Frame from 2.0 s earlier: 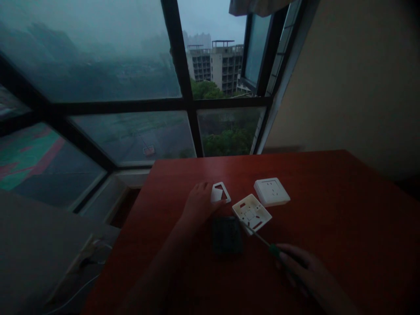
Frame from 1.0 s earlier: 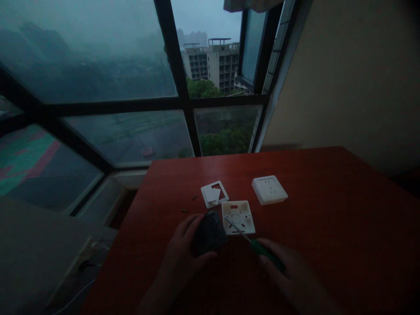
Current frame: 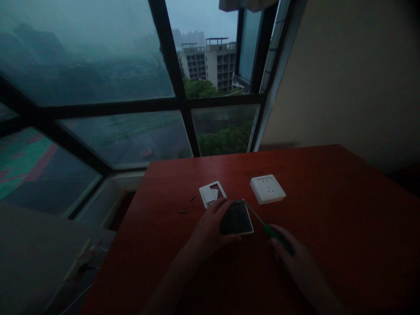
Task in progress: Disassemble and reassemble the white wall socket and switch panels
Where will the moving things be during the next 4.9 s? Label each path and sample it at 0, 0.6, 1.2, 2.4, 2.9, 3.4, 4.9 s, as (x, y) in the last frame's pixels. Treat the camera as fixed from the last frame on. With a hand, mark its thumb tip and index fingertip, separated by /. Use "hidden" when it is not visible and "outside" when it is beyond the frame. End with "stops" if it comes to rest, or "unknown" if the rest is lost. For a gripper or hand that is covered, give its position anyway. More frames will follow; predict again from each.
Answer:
green-handled screwdriver: (268, 229) (254, 211) (251, 211) (251, 211) (251, 211) (254, 210) (250, 215)
left hand: (238, 241)/(233, 201) (235, 238)/(235, 207) (236, 236)/(237, 208) (236, 237)/(235, 207) (236, 238)/(236, 210) (215, 222)/(216, 203) (232, 239)/(230, 207)
right hand: (273, 237)/(269, 227) (254, 219)/(252, 209) (252, 220)/(248, 209) (251, 219)/(248, 209) (250, 219)/(248, 209) (255, 218)/(252, 209) (250, 235)/(247, 212)

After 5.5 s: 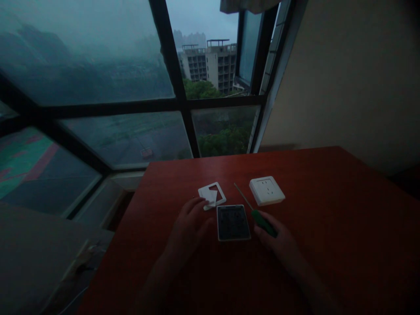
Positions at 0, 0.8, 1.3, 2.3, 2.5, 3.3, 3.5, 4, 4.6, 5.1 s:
green-handled screwdriver: (255, 214) (256, 214) (255, 215) (253, 214) (253, 214) (253, 214) (254, 213) (286, 208) (284, 216) (281, 211)
left hand: (207, 219)/(208, 202) (179, 216)/(182, 216) (219, 220)/(224, 220) (241, 217)/(243, 221) (240, 217)/(243, 221) (243, 221)/(245, 222) (234, 218)/(238, 213) (231, 246)/(230, 207) stops
right hand: (256, 227)/(254, 213) (256, 225)/(254, 213) (255, 225)/(253, 213) (255, 225)/(250, 213) (254, 225)/(250, 213) (254, 226)/(250, 214) (256, 225)/(253, 213) (299, 225)/(291, 207) (290, 212)/(288, 207) (285, 207)/(284, 202)

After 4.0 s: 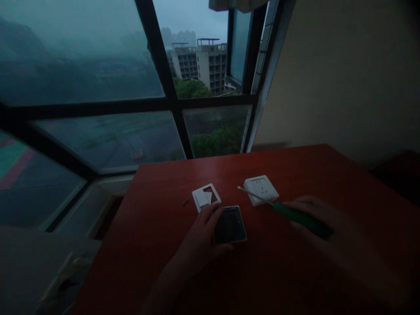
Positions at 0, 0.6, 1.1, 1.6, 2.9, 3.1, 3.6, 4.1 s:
green-handled screwdriver: (281, 207) (279, 215) (276, 211) (274, 211) (265, 210) (260, 208) (255, 204) (253, 205)
right hand: (294, 223)/(285, 206) (285, 212)/(283, 207) (280, 207)/(278, 202) (279, 207)/(278, 202) (268, 206)/(269, 202) (260, 201)/(265, 201) (260, 206)/(254, 203) (255, 202)/(253, 200)

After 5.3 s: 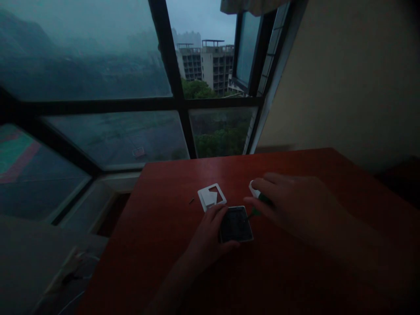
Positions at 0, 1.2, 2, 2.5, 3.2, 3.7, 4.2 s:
right hand: (256, 200)/(258, 198) (262, 206)/(255, 200) (259, 196)/(257, 194) (254, 196)/(257, 194) (256, 196)/(253, 191) stops

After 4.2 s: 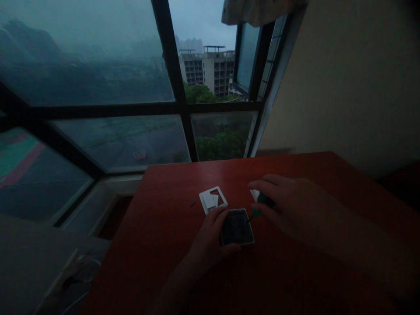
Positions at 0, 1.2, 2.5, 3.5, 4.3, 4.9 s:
green-handled screwdriver: (259, 209) (259, 205) (274, 223) (274, 224) (271, 223) (262, 218)
small dark screw: (193, 205) (193, 205) (206, 206) hidden hidden hidden
left hand: (236, 250)/(231, 211) (236, 250)/(231, 210) (202, 212)/(205, 210) (223, 227)/(228, 228) (224, 242)/(221, 209) (228, 246)/(224, 210)
right hand: (259, 203)/(252, 194) (255, 196)/(265, 196) (295, 214)/(288, 216) (296, 214)/(291, 218) (285, 213)/(281, 216) (272, 210)/(269, 213)

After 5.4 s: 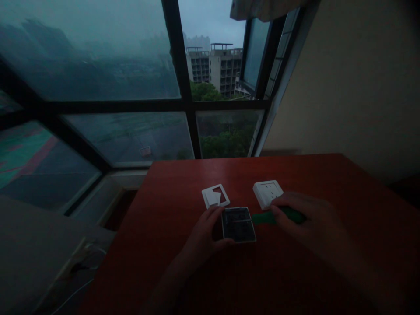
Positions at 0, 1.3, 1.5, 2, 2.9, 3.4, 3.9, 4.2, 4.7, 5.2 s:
green-handled screwdriver: (264, 218) (231, 201) (231, 199) (227, 201) (235, 196) (230, 201) (229, 198) (229, 198) (234, 195) (232, 196)
right hand: (275, 210)/(271, 212) (228, 200)/(227, 196) (228, 201)/(226, 194) (224, 203)/(224, 195) (231, 196)/(230, 191) (233, 201)/(226, 195) (225, 196)/(224, 190) (227, 198)/(224, 193) (225, 192)/(231, 185) (227, 191)/(230, 185)

